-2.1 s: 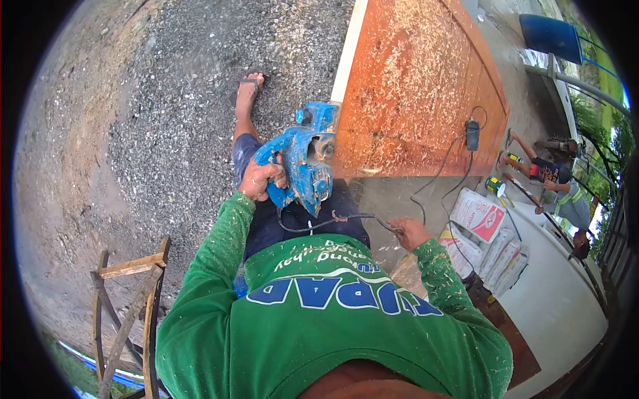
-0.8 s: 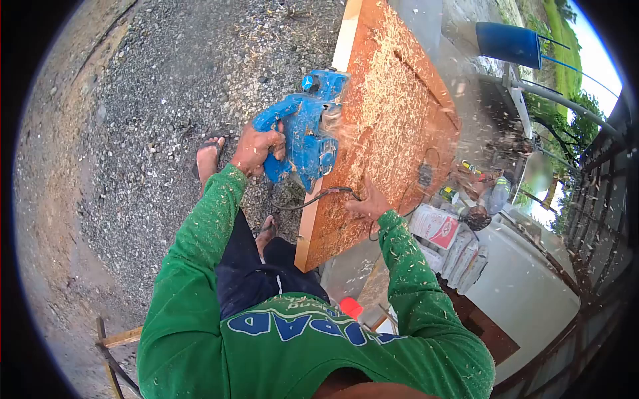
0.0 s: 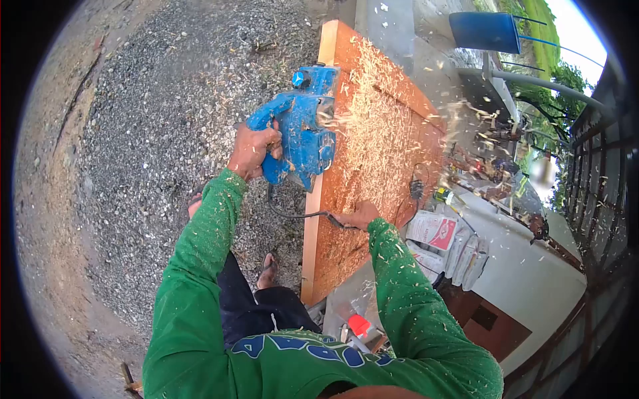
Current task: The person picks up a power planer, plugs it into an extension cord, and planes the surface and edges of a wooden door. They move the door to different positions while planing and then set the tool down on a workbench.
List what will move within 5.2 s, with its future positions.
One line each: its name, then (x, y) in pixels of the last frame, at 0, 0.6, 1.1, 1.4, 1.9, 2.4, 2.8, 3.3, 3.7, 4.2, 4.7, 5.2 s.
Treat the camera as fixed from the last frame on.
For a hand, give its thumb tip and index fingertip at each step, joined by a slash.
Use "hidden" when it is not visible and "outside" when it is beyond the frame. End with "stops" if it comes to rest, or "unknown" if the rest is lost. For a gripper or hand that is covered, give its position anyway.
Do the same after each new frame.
blue electric planer: (300, 128) (305, 77) (311, 56) (313, 45) (291, 24) (156, 226) (219, 375) (299, 348) (308, 329) (301, 284) (297, 222) (300, 162)
left hand: (276, 130)/(278, 128) (282, 73)/(283, 73) (287, 46)/(288, 47) (290, 32)/(291, 33) (275, 11)/(273, 13) (134, 227)/(136, 222) (208, 391)/(203, 383) (289, 357)/(286, 354) (296, 341)/(294, 335) (282, 293)/(280, 287) (276, 234)/(274, 228) (277, 174)/(275, 169)
right hand: (336, 218)/(359, 219) (337, 220)/(360, 216) (338, 220)/(359, 211) (339, 222)/(360, 213) (339, 219)/(358, 209) (340, 224)/(355, 216) (330, 291)/(334, 275) (372, 323)/(375, 319) (374, 321)/(377, 318) (378, 302)/(381, 297) (335, 223)/(347, 196) (333, 217)/(351, 193)

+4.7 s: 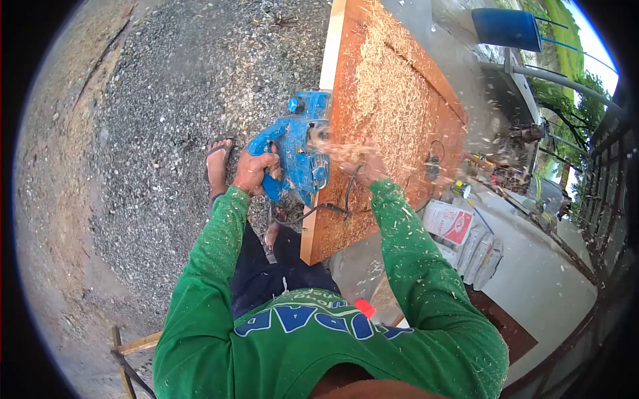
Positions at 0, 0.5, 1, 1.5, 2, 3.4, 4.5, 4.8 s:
blue electric planer: (299, 146) (306, 85) (322, 28) outside (249, 76) (301, 202) (317, 35) (322, 5)
left hand: (275, 154)/(274, 151) (283, 93)/(281, 90) (300, 25)/(300, 25) outside (227, 68)/(229, 68) (277, 211)/(276, 206) (295, 32)/(293, 32) outside
right hand: (342, 166)/(356, 144) (340, 159)/(361, 144) (343, 174)/(369, 143) (344, 172)/(369, 139) (344, 162)/(366, 140) (406, 228)/(401, 223) (339, 170)/(360, 132) (342, 171)/(360, 133)

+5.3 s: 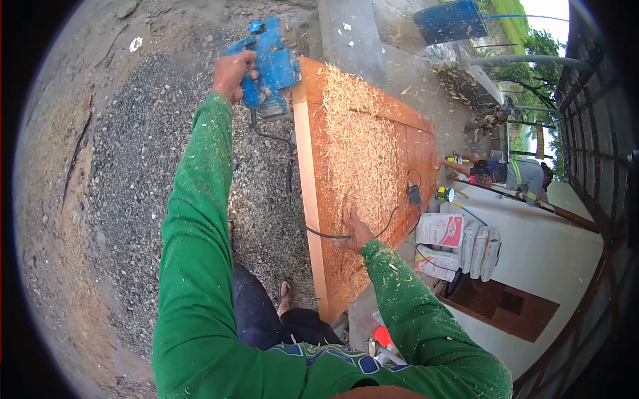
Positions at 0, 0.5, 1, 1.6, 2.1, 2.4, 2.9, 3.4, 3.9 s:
blue electric planer: (268, 66) (182, 276) (438, 336) (406, 335) (385, 341) (379, 331) (377, 324) (373, 322) (384, 322)
left hand: (254, 55)/(253, 58) (167, 282)/(170, 289) (444, 347)/(438, 339) (428, 350)/(423, 346) (403, 330)/(406, 327) (382, 309)/(378, 299) (357, 323)/(351, 310) (349, 328)/(341, 315) (310, 294)/(302, 279)
right hand: (336, 248)/(346, 209) (364, 257)/(363, 243) (396, 351)/(404, 331) (404, 344)/(410, 345) (395, 351)/(393, 352) (390, 339)/(389, 340) (388, 330)/(386, 331) (381, 328)/(381, 329) (382, 324)/(386, 329)

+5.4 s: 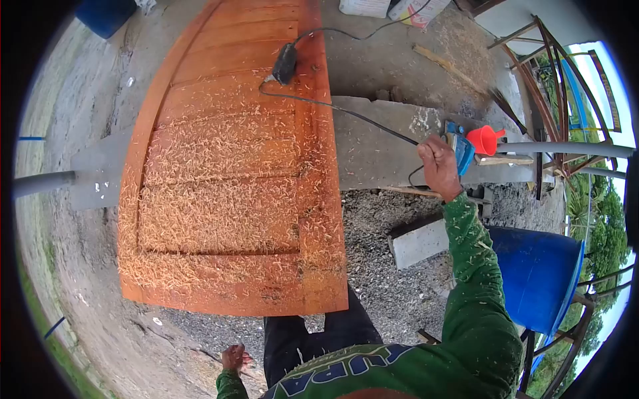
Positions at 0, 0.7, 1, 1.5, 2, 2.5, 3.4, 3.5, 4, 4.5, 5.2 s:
orange wooden panel door: (240, 125) (240, 125) (240, 125) (228, 140) (219, 159) (221, 159) (244, 142) (240, 154) (245, 175) (244, 193) (254, 222)
extension cord power strip: (285, 64) (403, 145) (375, 97) stops
left hand: (241, 345)/(244, 350) (220, 342)/(225, 349) (184, 313)/(192, 310) (186, 300)/(184, 290) (177, 330)/(170, 319) (148, 329)/(152, 318) (198, 286)/(204, 282) (199, 296)/(202, 290) (194, 310)/(196, 305) (211, 356)/(211, 347) (236, 372)/(240, 366)
right hand: (421, 144)/(428, 150) (506, 302)/(502, 305) (423, 294)/(434, 284) (329, 262)/(347, 256) (327, 283)/(347, 274) (336, 297)/(358, 294) (321, 281)/(336, 285) (324, 279)/(334, 280) (322, 290)/(332, 284) (322, 349)/(328, 341) (335, 355)/(348, 340)

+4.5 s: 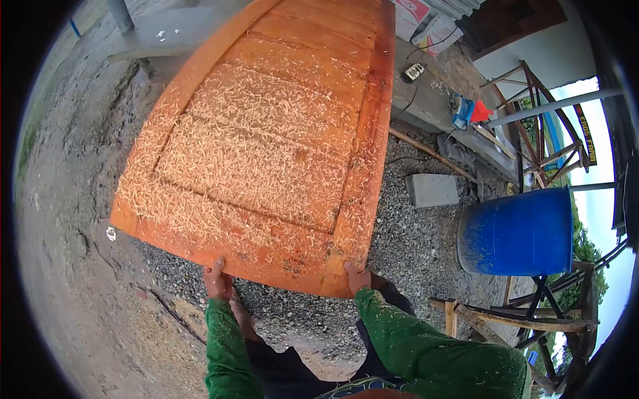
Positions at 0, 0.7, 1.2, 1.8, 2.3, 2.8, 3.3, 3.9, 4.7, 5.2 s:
orange wooden panel door: (285, 110) (279, 143) (294, 98) (295, 117) stops
left hand: (220, 261)/(218, 252) (233, 297)/(233, 293) (242, 316)/(249, 312) outside outside outside unknown
right hand: (345, 266)/(347, 263) (344, 286)/(354, 274) (428, 267)/(433, 253) (465, 197)/(463, 190) (447, 266)/(442, 242) (376, 367)/(368, 357) (218, 332)/(206, 318) (48, 134)/(58, 124) (68, 50)/(73, 52) unknown

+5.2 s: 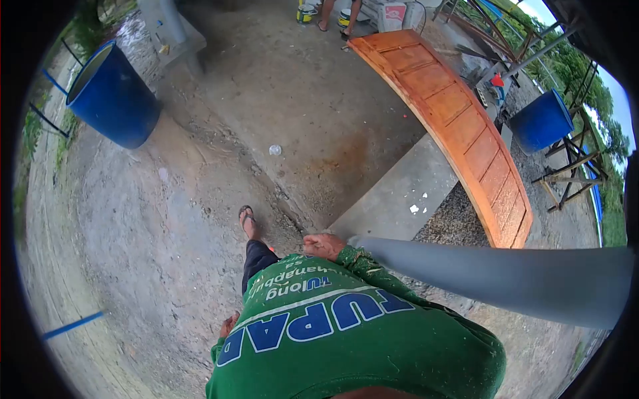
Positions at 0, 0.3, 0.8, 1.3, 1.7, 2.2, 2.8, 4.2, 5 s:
orange wooden panel door: (459, 125) (459, 125) (459, 125) (459, 125) (459, 125) (439, 93) (442, 98) (460, 110) (457, 171)
left hand: (231, 312)/(243, 319) (183, 113)/(189, 126) (236, 49)/(237, 58) outside outside (393, 25)/(386, 27) (401, 32)/(397, 36) (419, 31)/(414, 32) (449, 24)/(446, 24)
right hand: (305, 250)/(306, 238) (306, 180)/(310, 179) (320, 95)/(323, 102) (357, 60)/(355, 68) (348, 43)/(340, 51) (366, 55)/(354, 59) (363, 55)/(351, 56) (414, 78)/(410, 85) (474, 66)/(477, 71)

